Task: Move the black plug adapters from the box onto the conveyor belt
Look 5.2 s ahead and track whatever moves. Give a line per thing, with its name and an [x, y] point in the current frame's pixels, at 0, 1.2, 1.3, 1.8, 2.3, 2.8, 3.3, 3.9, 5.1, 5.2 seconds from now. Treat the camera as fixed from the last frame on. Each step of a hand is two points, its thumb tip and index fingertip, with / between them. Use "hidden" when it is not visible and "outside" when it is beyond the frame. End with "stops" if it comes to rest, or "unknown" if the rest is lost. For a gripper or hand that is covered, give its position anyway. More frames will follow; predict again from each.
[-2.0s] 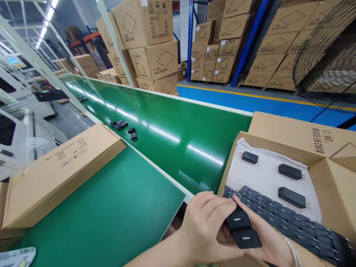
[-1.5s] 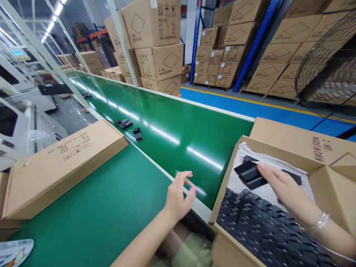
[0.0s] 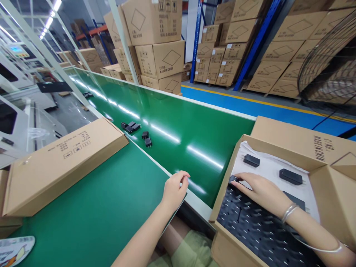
pair of black plug adapters: [147, 139] [147, 139] [147, 139] [157, 145] [169, 152] [230, 217] [246, 243] [318, 203] hidden hidden
left hand: [185, 179]/[191, 181] [188, 180]/[193, 181] [188, 179]/[193, 180] [188, 180]/[194, 180] [188, 178]/[193, 179] [243, 239]/[224, 193] [240, 238]/[238, 216] [201, 196]/[205, 185] [197, 195]/[205, 198] [196, 193]/[203, 197]
right hand: [233, 183]/[233, 183] [157, 155]/[155, 154] [158, 157]/[157, 156] [157, 151]/[157, 148] [175, 151]/[173, 151] [234, 195]/[220, 200] [230, 195]/[223, 220] [300, 197]/[300, 191] [283, 186]/[282, 191] [252, 173]/[249, 174]

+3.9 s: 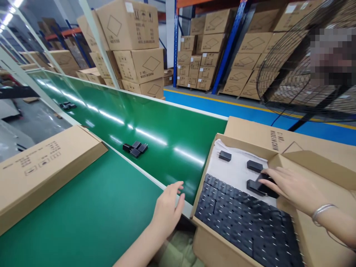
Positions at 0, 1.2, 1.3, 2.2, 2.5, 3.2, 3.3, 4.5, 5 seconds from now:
bunch of four black plug adapters: [135, 149] [135, 149] [135, 149] [159, 157] [149, 162] [169, 161] [162, 163] [136, 208] [133, 220]
left hand: [181, 195]/[184, 184] [178, 195]/[185, 197] [177, 193]/[184, 196] [152, 168]/[156, 163] [133, 167]/[141, 164] [158, 170]/[161, 166] [156, 175]/[155, 166] [123, 221]/[128, 199] [115, 206]/[123, 205]
right hand: [261, 183]/[262, 178] [249, 176]/[250, 180] [225, 168]/[223, 169] [168, 152]/[162, 152] [158, 162]/[155, 165] [175, 165]/[174, 160] [170, 171]/[168, 164] [135, 226]/[132, 202] [135, 219]/[139, 212]

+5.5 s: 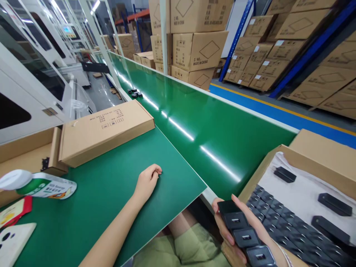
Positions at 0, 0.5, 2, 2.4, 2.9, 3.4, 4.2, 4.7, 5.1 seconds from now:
bunch of four black plug adapters: [244, 236] [245, 239] [243, 242] [237, 243] [313, 204] [312, 216] [307, 218] hidden hidden
black plug adapter: [331, 230] [331, 230] [331, 230] [331, 230] hidden hidden hidden [324, 223] [324, 222]
left hand: [155, 174]/[161, 176] [224, 221]/[214, 227] [218, 228]/[221, 246] [211, 214]/[208, 226] [203, 197]/[197, 210] [194, 181]/[189, 191] stops
right hand: [228, 195]/[215, 212] [227, 201]/[212, 217] [224, 202]/[218, 226] [221, 198]/[211, 219] [316, 177]/[294, 181] [302, 206]/[303, 204] [315, 208]/[299, 212] [331, 224]/[322, 224] [331, 229]/[328, 226]

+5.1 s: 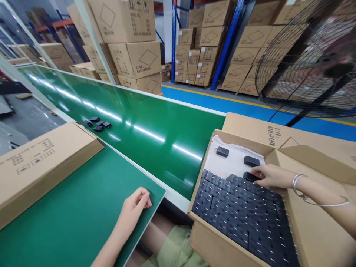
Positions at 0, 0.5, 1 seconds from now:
black plug adapter: [253, 177] [228, 167] hidden
right hand: [256, 181]/[255, 179] [226, 163]/[227, 167] [217, 168]/[219, 179]

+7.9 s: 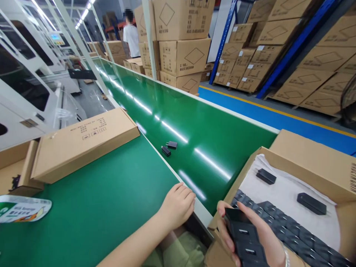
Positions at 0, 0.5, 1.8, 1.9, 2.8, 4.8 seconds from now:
pair of black plug adapters: [169, 148] [169, 148] [169, 148] [169, 148] [191, 176] [198, 191]
right hand: [232, 201]/[223, 219] [229, 202]/[220, 217] [245, 184]/[243, 188] [249, 178]/[247, 183] [189, 181]/[190, 174] [190, 175]/[184, 178]

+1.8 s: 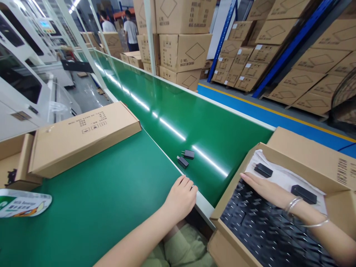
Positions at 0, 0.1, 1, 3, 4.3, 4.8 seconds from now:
pair of black plug adapters: [186, 158] [186, 158] [191, 171] [194, 185] [324, 214] [314, 220]
right hand: [244, 178]/[241, 181] [248, 172]/[245, 177] [190, 176]/[191, 169] [194, 168]/[188, 172] [314, 204]/[322, 213] [311, 214]/[314, 222]

